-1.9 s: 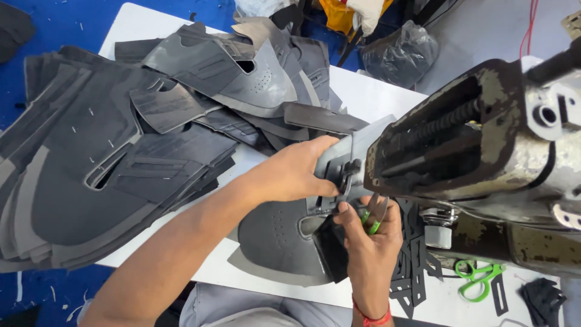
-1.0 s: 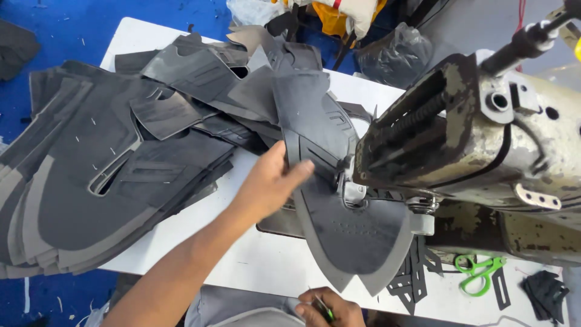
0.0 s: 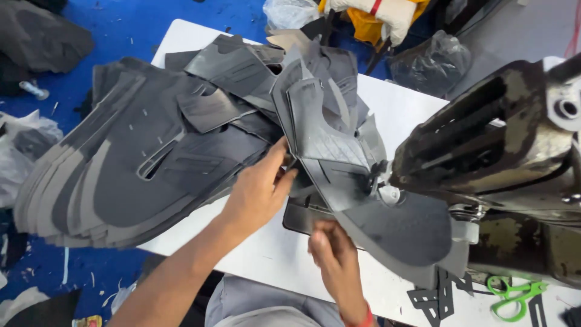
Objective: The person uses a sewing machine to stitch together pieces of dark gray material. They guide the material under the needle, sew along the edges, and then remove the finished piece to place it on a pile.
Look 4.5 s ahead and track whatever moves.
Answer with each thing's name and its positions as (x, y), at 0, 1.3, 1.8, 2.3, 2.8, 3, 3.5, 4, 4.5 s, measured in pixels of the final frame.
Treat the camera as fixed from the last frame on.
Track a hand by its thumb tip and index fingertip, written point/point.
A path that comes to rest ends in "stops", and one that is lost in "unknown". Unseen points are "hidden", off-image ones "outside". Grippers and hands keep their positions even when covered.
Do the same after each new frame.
green-handled thread snips: hidden (307, 254) (392, 233) (395, 228) (400, 206) (406, 216) (405, 233) (420, 219) (418, 216)
dark gray shoe upper: (372, 200) (363, 199) (352, 204) (354, 189) (356, 166) (346, 163) (335, 207) (344, 221) (347, 213)
dark gray shoe upper: (295, 104) (267, 37) (258, 72) stops
left hand: (294, 172)/(291, 134) (296, 120)/(295, 82) (345, 217)/(335, 156) (359, 201)/(347, 156) (353, 157)/(351, 131) (347, 146)/(336, 151) (348, 217)/(346, 200) (348, 213)/(342, 178) (353, 194)/(350, 161)
right hand: (318, 232)/(312, 231) (289, 245)/(311, 214) (372, 224)/(388, 203) (375, 219)/(388, 198) (382, 193)/(387, 187) (389, 201)/(399, 192) (376, 226)/(387, 201) (393, 214)/(398, 194) (395, 205)/(402, 188)

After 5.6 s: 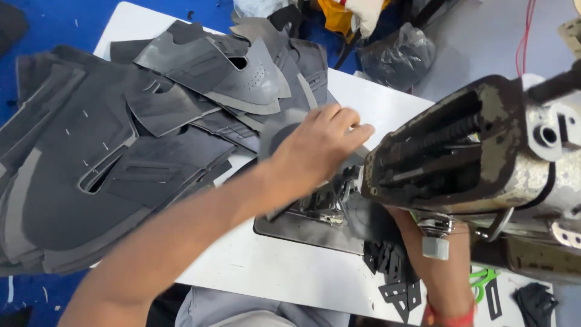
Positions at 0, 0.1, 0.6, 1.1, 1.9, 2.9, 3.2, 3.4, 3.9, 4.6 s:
green-handled thread snips: (415, 218) (415, 234) (398, 265) (360, 261) (395, 221) (413, 247) (419, 254) (422, 259) (415, 321) outside
dark gray shoe upper: (340, 177) (343, 176) (346, 212) (331, 201) (323, 177) (325, 156) stops
dark gray shoe upper: (100, 163) (100, 163) (100, 163) (100, 163) (100, 163) (105, 173) (105, 174) (98, 176) (106, 305) outside
black slotted overlay strip: hidden hidden hidden hidden hidden hidden hidden hidden (390, 283) (344, 305)
left hand: (347, 155)/(366, 144) (341, 176)/(344, 162) (342, 210)/(337, 197) (329, 229)/(321, 176) (336, 184)/(339, 137) (75, 137)/(38, 114) (89, 169)/(38, 170) (106, 177)/(35, 158) (43, 314)/(40, 261) (335, 326)/(349, 294)
right hand: (389, 207)/(398, 192) (392, 221)/(406, 209) (374, 248)/(380, 244) (339, 253)/(347, 241) (375, 203)/(377, 203) (378, 194)/(379, 177) (398, 212)/(407, 201) (410, 244)/(421, 235) (395, 304)/(402, 287) outside/(368, 312)

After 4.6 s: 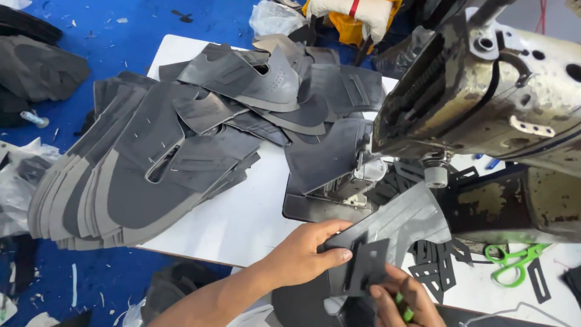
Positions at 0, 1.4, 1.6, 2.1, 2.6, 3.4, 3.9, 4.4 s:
green-handled thread snips: (403, 304) (391, 282) (385, 278) (377, 234) (378, 207) (377, 179) (380, 170) hidden
dark gray shoe upper: (354, 268) (359, 265) (352, 261) (335, 223) (331, 204) (323, 186) (328, 172) (353, 158)
black slotted overlay strip: (367, 267) (353, 258) (349, 253) (338, 215) (336, 191) (337, 159) (340, 148) (337, 136)
left hand: (349, 256)/(360, 234) (352, 254)/(350, 232) (350, 242)/(343, 227) (345, 184)/(336, 183) (343, 159)/(338, 159) (344, 158)/(337, 127) (337, 143)/(341, 120) (337, 143)/(310, 139)
right hand: (383, 289)/(390, 271) (363, 280)/(366, 260) (359, 277)/(364, 253) (348, 235)/(355, 214) (349, 205)/(356, 189) (349, 178)/(366, 172) (358, 165)/(371, 166) (347, 269)/(358, 268)

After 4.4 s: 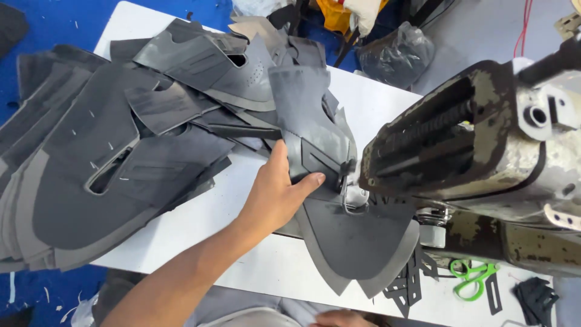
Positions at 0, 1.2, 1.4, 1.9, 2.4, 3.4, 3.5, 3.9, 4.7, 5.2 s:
green-handled thread snips: hidden (284, 263) (255, 220) (249, 228) (255, 265) (368, 244) (369, 237) (369, 220) (371, 251) (379, 241)
dark gray shoe upper: (250, 130) (233, 74) (182, 107) (170, 123) (219, 78) (242, 66) stops
dark gray shoe upper: (336, 195) (326, 213) (326, 214) (327, 222) (339, 223) (320, 208) (322, 202) (318, 184) (306, 227) (312, 231)
black slotted overlay strip: (320, 165) (302, 191) (300, 196) (299, 203) (304, 199) (319, 201) (320, 196) (328, 179) (338, 224) (339, 215)
left hand: (320, 179)/(289, 167) (239, 153)/(243, 144) (223, 171)/(225, 169) (223, 191)/(231, 183) (285, 143)/(294, 108) (327, 218)/(314, 172) (327, 210)/(315, 165) (316, 174)/(315, 144) (319, 267)/(320, 226) (320, 221)/(316, 180)
right hand: (315, 304)/(327, 303) (285, 267)/(273, 265) (253, 229)/(244, 228) (257, 202)/(240, 220) (231, 266)/(241, 239) (346, 234)/(360, 212) (348, 227)/(362, 206) (351, 204)/(351, 201) (341, 248)/(354, 217) (354, 231)/(364, 211)

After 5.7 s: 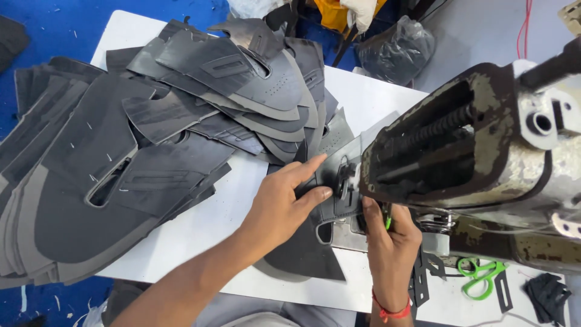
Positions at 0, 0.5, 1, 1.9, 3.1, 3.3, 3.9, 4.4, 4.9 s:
green-handled thread snips: (388, 217) (393, 214) (413, 241) (351, 267) hidden hidden hidden (421, 271) outside
dark gray shoe upper: (322, 213) (318, 196) (343, 193) (331, 201) (344, 137) (331, 152) stops
dark gray shoe upper: (109, 177) (109, 177) (109, 177) (109, 177) (109, 177) (109, 177) (105, 185) (93, 200) (313, 309)
black slotted overlay strip: (347, 186) (343, 168) (355, 220) (344, 220) hidden hidden (361, 164) stops
black slotted overlay strip: hidden hidden hidden hidden hidden hidden hidden (384, 256) outside
left hand: (329, 193)/(323, 156) (336, 169)/(354, 138) (332, 209)/(323, 198) (320, 233)/(309, 175) (332, 170)/(331, 119) (288, 158)/(283, 127) (100, 184)/(41, 173) (52, 195)/(8, 181) (301, 317)/(304, 279)
right hand: (369, 202)/(368, 199) (378, 211)/(381, 198) (393, 233)/(409, 216) (331, 260)/(338, 248) (416, 204)/(420, 198) (411, 189)/(416, 180) (403, 222)/(410, 223) (390, 269)/(395, 257) outside

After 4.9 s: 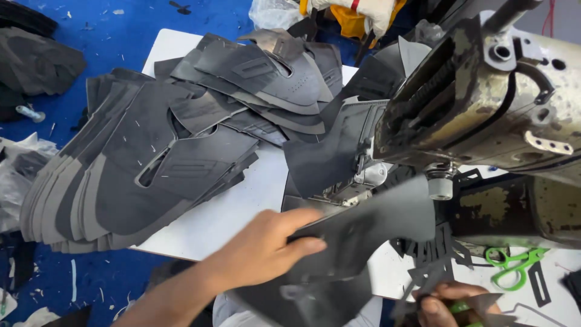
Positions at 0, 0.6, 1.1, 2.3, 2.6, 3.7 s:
green-handled thread snips: (465, 310) (403, 287) (395, 286) (394, 275) (387, 276) (376, 211)
dark gray shoe upper: (331, 259) (354, 267) (352, 268) (349, 259) (349, 258) (325, 199)
black slotted overlay strip: (431, 280) (362, 261) (359, 259) (352, 251) (352, 251) (332, 191)
left hand: (319, 248)/(321, 221) (354, 245)/(358, 222) (358, 260)/(364, 236) (350, 246)/(350, 227) (352, 246)/(350, 214) (341, 163)/(329, 168)
right hand: (427, 292)/(437, 284) (372, 277)/(381, 268) (368, 276)/(376, 269) (369, 272)/(372, 259) (361, 275)/(365, 252) (344, 209)/(353, 189)

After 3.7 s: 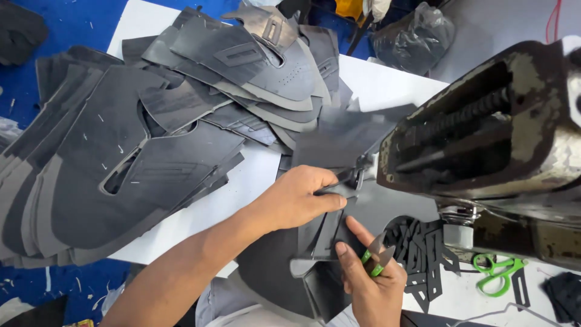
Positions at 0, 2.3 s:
dark gray shoe upper: (320, 241) (361, 201)
black slotted overlay strip: (329, 229) (345, 169)
left hand: (342, 202)/(327, 203) (344, 184)/(325, 147)

